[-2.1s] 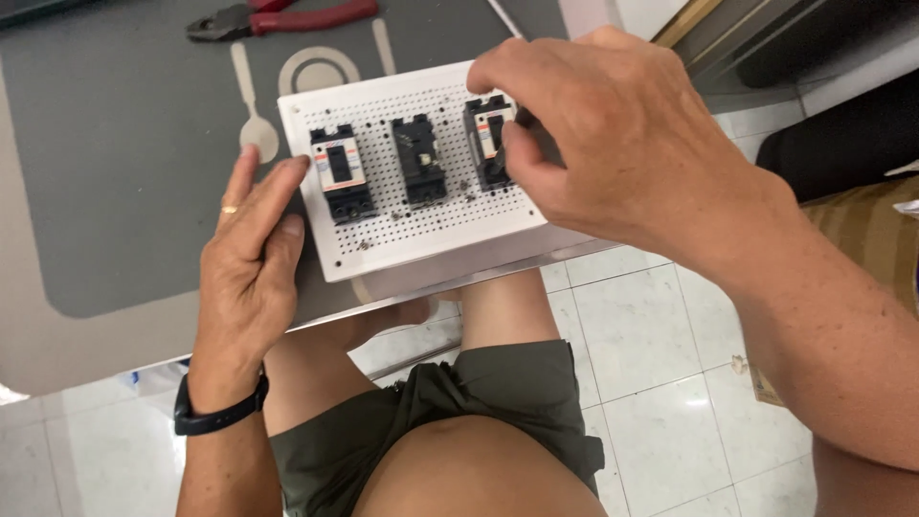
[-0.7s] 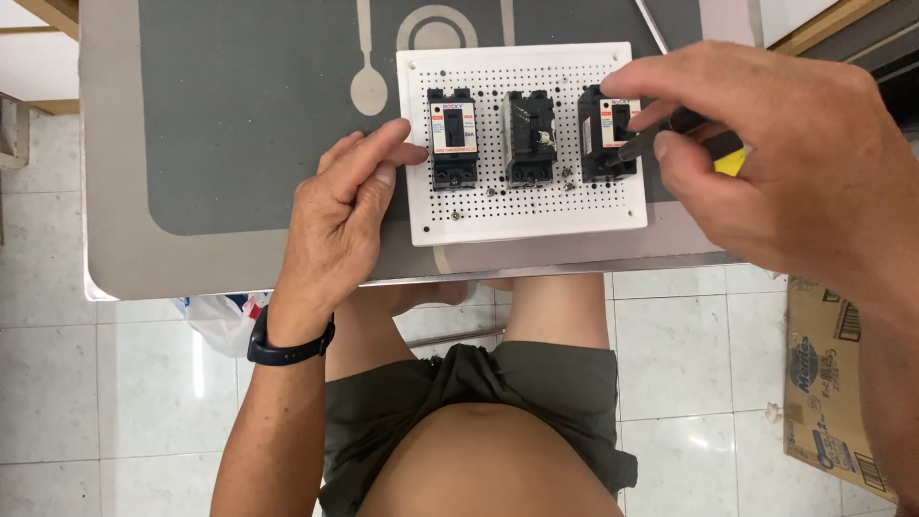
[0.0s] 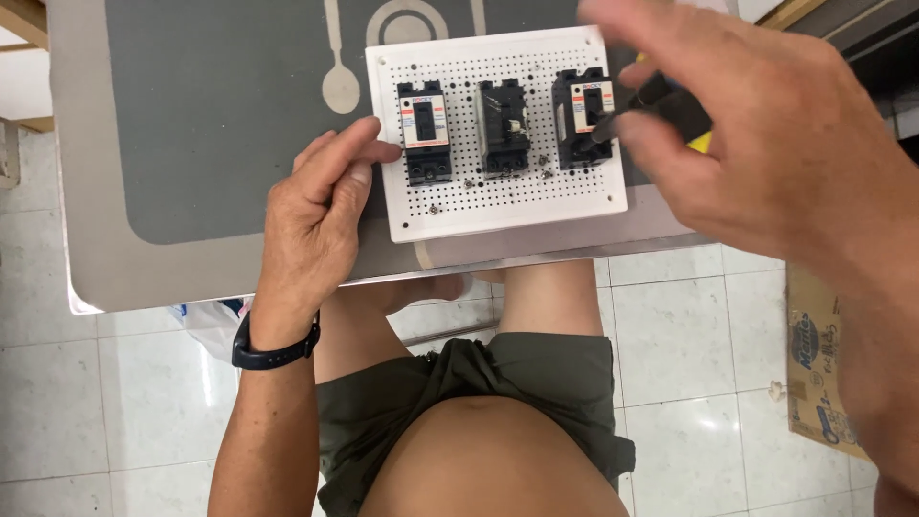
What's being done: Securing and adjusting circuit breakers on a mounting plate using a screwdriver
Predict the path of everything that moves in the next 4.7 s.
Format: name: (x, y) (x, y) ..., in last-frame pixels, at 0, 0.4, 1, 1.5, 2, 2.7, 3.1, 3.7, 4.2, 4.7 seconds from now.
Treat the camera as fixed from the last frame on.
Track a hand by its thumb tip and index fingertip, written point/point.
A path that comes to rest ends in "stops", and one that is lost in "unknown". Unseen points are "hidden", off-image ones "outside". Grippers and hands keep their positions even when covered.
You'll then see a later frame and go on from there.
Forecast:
left hand: (360, 168)/(376, 124) (424, 212)/(414, 196) (439, 218)/(442, 210) (445, 208)/(435, 205) (446, 207)/(435, 205) (409, 217)/(409, 214) (408, 224)/(386, 246) (427, 214)/(427, 211) (433, 213)/(418, 227) (438, 218)/(440, 203)
right hand: (653, 122)/(599, 25) (639, 83)/(626, 39) (647, 89)/(613, 40) (653, 81)/(627, 53) (657, 89)/(620, 53) (663, 88)/(623, 39) (649, 88)/(613, 34) (649, 99)/(595, 41) (633, 86)/(610, 45) (647, 92)/(598, 50)

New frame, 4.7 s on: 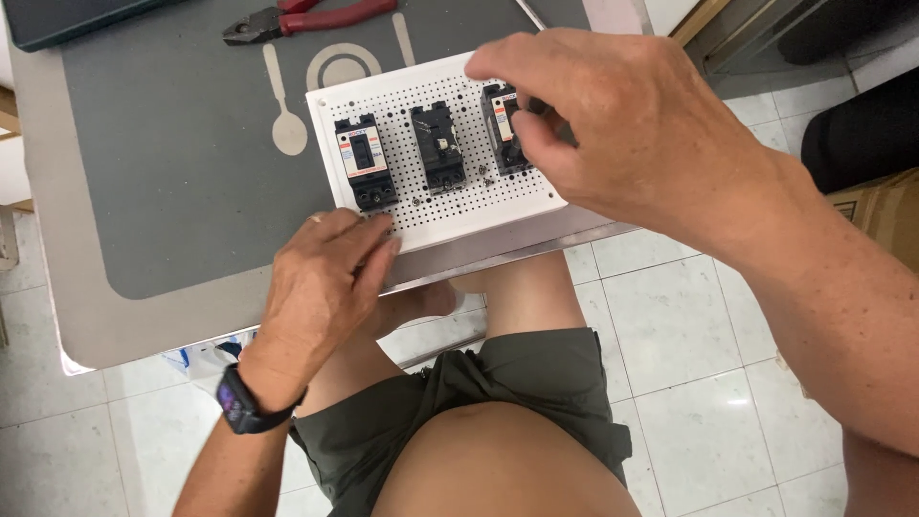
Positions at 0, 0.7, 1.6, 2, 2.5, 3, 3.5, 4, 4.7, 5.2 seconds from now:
black screwdriver: (531, 108) (556, 96) (538, 113) (544, 100) (550, 95) (533, 104) (545, 111) (535, 113) (555, 102) (532, 90)
left hand: (389, 236)/(391, 222) (389, 253)/(378, 214) (401, 221)/(387, 232) (396, 229)/(394, 228) (396, 237)/(378, 224) (393, 229)/(395, 223) (391, 228)/(394, 222) (325, 193)/(297, 141) (316, 196)/(326, 170) (325, 198)/(332, 170)
right hand: (536, 98)/(484, 69) (525, 89)/(518, 54) (509, 100)/(521, 91) (529, 93)/(513, 69) (553, 85)/(505, 58) (529, 97)/(485, 61) (540, 96)/(496, 77) (511, 100)/(493, 75) (530, 88)/(521, 88) (497, 93)/(506, 73)

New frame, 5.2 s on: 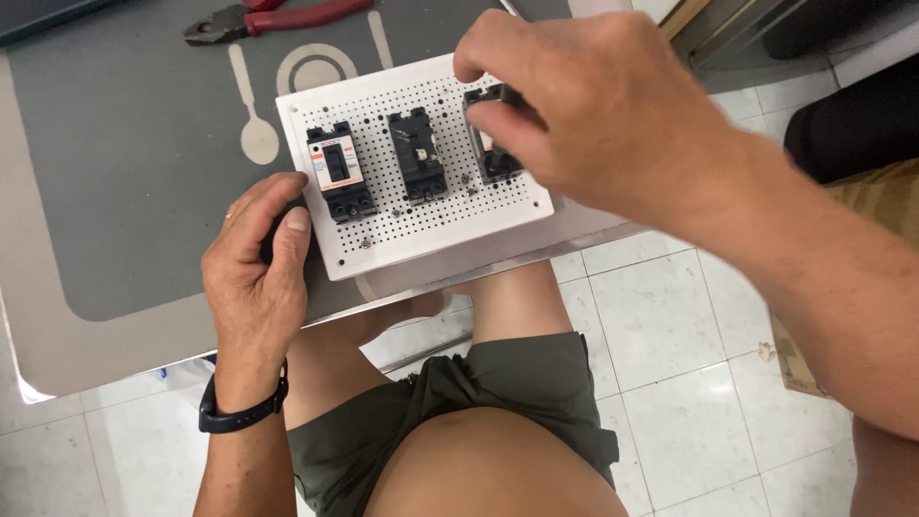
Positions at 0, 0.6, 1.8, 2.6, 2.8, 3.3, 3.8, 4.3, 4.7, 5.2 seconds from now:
black screwdriver: (513, 101) (541, 127) (534, 127) (514, 133) (531, 124) (529, 126) (526, 127) (521, 128) (517, 128) (516, 143)
left hand: (295, 213)/(303, 183) (299, 217)/(305, 189) (296, 221)/(301, 183) (300, 218)/(312, 193) (299, 219)/(311, 193) (300, 218)/(314, 196) (300, 218)/(315, 198) (301, 219)/(317, 198) (275, 218)/(281, 173) (276, 218)/(288, 178)
right hand: (476, 103)/(485, 84) (509, 111)/(511, 109) (499, 112)/(473, 83) (511, 114)/(454, 70) (477, 98)/(511, 88) (517, 95)/(504, 107) (499, 94)/(523, 110) (517, 108)/(475, 95) (523, 109)/(505, 117) (501, 132)/(443, 90)

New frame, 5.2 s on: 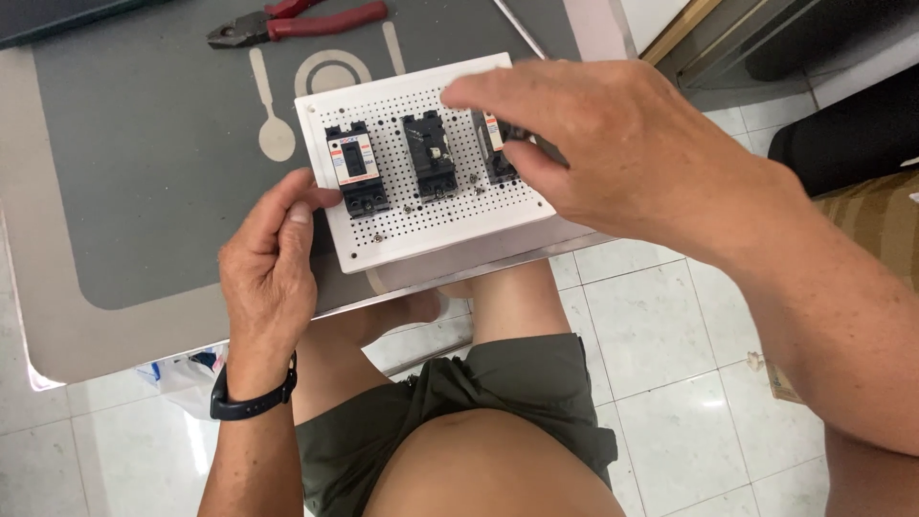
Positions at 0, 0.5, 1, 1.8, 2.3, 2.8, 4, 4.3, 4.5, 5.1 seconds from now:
black screwdriver: (528, 141) (531, 116) (532, 120) (537, 126) (532, 135) (542, 130) (516, 144) (519, 139) (537, 130) (522, 151)
left hand: (296, 210)/(308, 173) (302, 211)/(315, 179) (300, 212)/(314, 177) (305, 211)/(317, 179) (288, 209)/(299, 177) (288, 210)/(294, 172) (294, 209)/(262, 145) (317, 216)/(295, 157) (328, 217)/(294, 152) (334, 221)/(293, 152)
right hand: (514, 130)/(463, 90) (536, 126)/outside (533, 113)/(495, 73) (538, 134)/(500, 66) (518, 139)/(470, 93) (518, 111)/(526, 108) (519, 140)/(460, 91) (522, 125)/(468, 92) (508, 114)/(506, 97) (526, 138)/(469, 107)

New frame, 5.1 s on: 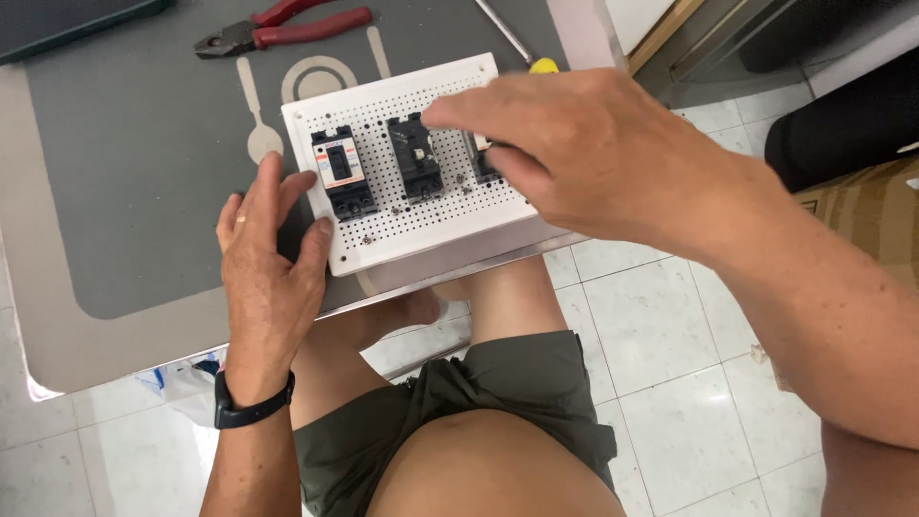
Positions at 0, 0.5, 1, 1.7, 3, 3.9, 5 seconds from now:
black screwdriver: (498, 146) (505, 128) (511, 118) (514, 135) (521, 129) (508, 136) (501, 151)
left hand: (320, 223)/(276, 155) (319, 223)/(279, 159) (320, 224)/(288, 165) (321, 225)/(294, 168) (297, 221)/(295, 167) (302, 221)/(302, 170) (287, 222)/(303, 169)
right hand: (502, 134)/(443, 105) (472, 112)/(472, 94) (471, 110)/(482, 84) (481, 114)/(492, 116) (498, 103)/(489, 99) (489, 128)/(468, 111) (507, 151)/(423, 106)

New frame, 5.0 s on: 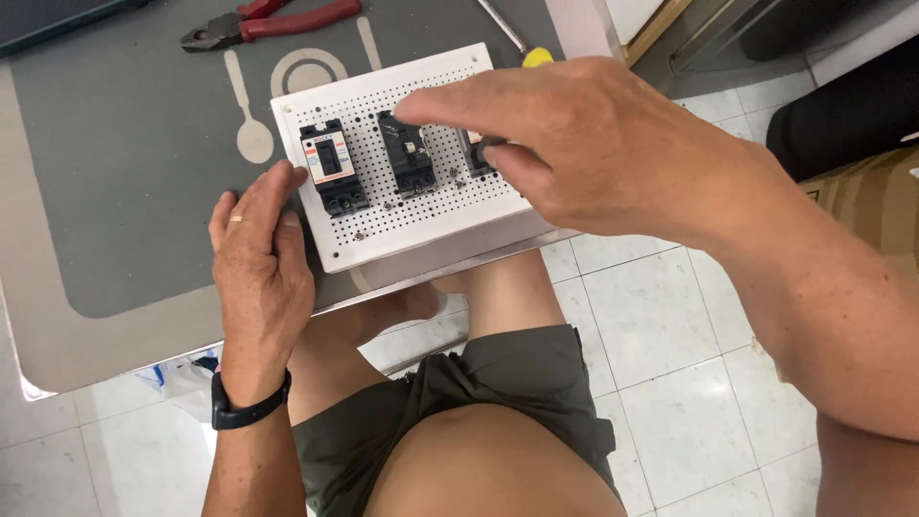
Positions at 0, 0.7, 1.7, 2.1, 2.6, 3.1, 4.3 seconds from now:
black screwdriver: (490, 145) (495, 130) (502, 98) (503, 96) (486, 121) hidden hidden
right hand: (496, 145)/(409, 100) (495, 139)/(420, 87) (478, 87)/(480, 80) (468, 102)/(467, 68) (488, 122)/(458, 92) (462, 102)/(457, 103) (442, 128)/(455, 91)

